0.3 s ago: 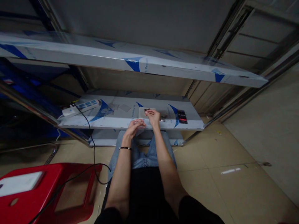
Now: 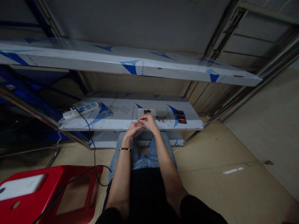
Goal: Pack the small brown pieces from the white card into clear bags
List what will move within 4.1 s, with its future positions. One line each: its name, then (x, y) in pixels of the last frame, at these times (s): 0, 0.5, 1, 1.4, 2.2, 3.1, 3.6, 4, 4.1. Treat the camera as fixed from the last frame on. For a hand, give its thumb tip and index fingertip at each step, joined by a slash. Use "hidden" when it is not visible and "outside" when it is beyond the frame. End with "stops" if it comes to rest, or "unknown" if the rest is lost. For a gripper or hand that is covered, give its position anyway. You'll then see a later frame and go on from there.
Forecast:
small clear plastic bag: (140, 128) (140, 127) (138, 126) (136, 126) stops
left hand: (145, 126)/(144, 124) (145, 126)/(144, 124) (135, 119)/(136, 118) (132, 119)/(134, 118) (137, 117)/(137, 114) (137, 117)/(136, 115) (138, 120)/(135, 118) (140, 122)/(138, 120) (141, 122)/(138, 120)
right hand: (140, 121)/(139, 121) (139, 122)/(138, 122) (149, 112)/(147, 112) (149, 113)/(148, 114) (137, 130)/(137, 124) (135, 129)/(135, 125) unknown

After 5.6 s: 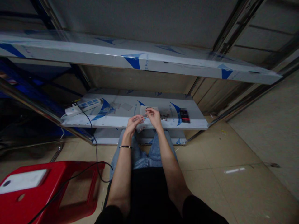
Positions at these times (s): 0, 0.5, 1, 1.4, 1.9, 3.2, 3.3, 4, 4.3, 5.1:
small clear plastic bag: (140, 126) (138, 125) (137, 125) (139, 126) (141, 125) (139, 121) (139, 122) (139, 121) (140, 121) (142, 119)
small brown piece: hidden hidden (147, 109) (143, 110) (143, 117) hidden hidden hidden hidden hidden
left hand: (143, 119)/(143, 117) (137, 117)/(136, 117) (138, 118)/(137, 118) (143, 120)/(141, 119) (146, 123)/(145, 120) (139, 115)/(140, 111) (139, 115)/(140, 111) (140, 115)/(142, 114) (142, 116)/(144, 116) (142, 114)/(144, 111)

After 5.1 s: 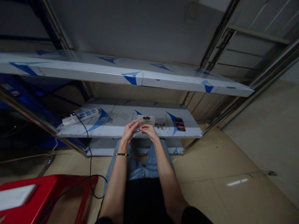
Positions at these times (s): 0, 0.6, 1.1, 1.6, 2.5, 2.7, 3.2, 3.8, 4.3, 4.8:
small clear plastic bag: (139, 129) (135, 129) (139, 129) (142, 129) (144, 132) (144, 132) (142, 132) (143, 125) (140, 125) (140, 126)
small brown piece: hidden hidden hidden (147, 119) (145, 119) (143, 123) (141, 123) hidden hidden hidden
left hand: (138, 124)/(141, 121) (136, 124)/(134, 122) (137, 123)/(140, 124) (138, 122)/(144, 125) (143, 127)/(146, 128) (144, 127)/(146, 128) (140, 126)/(144, 126) (144, 127)/(144, 126) (138, 121)/(138, 123) (136, 122)/(138, 124)
right hand: (139, 129)/(141, 129) (148, 119)/(147, 119) unknown

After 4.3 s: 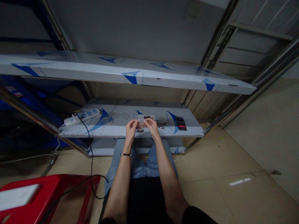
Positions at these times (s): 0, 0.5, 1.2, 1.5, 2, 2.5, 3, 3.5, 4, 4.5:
small clear plastic bag: (141, 124) (141, 126) (142, 126) (142, 127) (142, 131) (143, 131) (147, 129) (146, 123) (144, 121) (141, 121)
left hand: (138, 121)/(139, 123) (137, 121)/(138, 123) (141, 121)/(140, 123) (141, 122)/(141, 123) (142, 123)/(141, 125) (141, 126)/(141, 127) (146, 129)/(145, 130) (146, 128)/(144, 128) (142, 125)/(143, 125) (144, 125)/(142, 125)
right hand: (144, 121)/(145, 121) (144, 121)/(144, 123) (143, 121)/(144, 124) (142, 121)/(143, 124) (142, 124)/(144, 127) (144, 126)/(146, 129) (148, 123)/(149, 125) (148, 123)/(148, 124) (145, 123)/(146, 124) (145, 124)/(146, 123)

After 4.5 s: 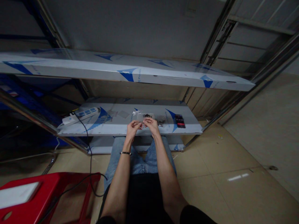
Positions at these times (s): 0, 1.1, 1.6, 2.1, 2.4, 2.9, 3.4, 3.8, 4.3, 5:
small clear plastic bag: (139, 119) (138, 118) (152, 118) (159, 121) stops
small clear plastic bag: hidden hidden hidden hidden (113, 120) (108, 121) (136, 122) (138, 122) stops
left hand: (142, 124)/(140, 123) (137, 120)/(139, 120) (138, 123)/(139, 122) (134, 124)/(136, 123) (117, 123)/(116, 120) (110, 119)/(111, 117) (136, 121)/(135, 118) (140, 123)/(139, 118) (139, 128)/(143, 120) unknown
right hand: (143, 122)/(144, 121) (143, 120)/(145, 119) (151, 119)/(152, 121) unknown

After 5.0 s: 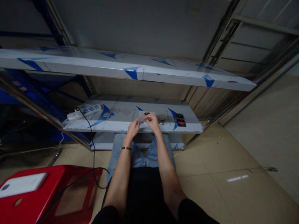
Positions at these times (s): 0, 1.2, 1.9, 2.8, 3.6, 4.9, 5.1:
small clear plastic bag: (142, 121) (137, 128) (135, 128) (135, 126) (138, 125) (135, 129) (137, 129)
small brown piece: hidden hidden hidden (150, 113) (139, 121) hidden hidden
right hand: (147, 120)/(143, 120) (139, 130)/(134, 131) (154, 117)/(151, 116) (150, 110)/(150, 110) (136, 122)/(138, 121) (151, 117)/(151, 117) (149, 113)/(148, 113)

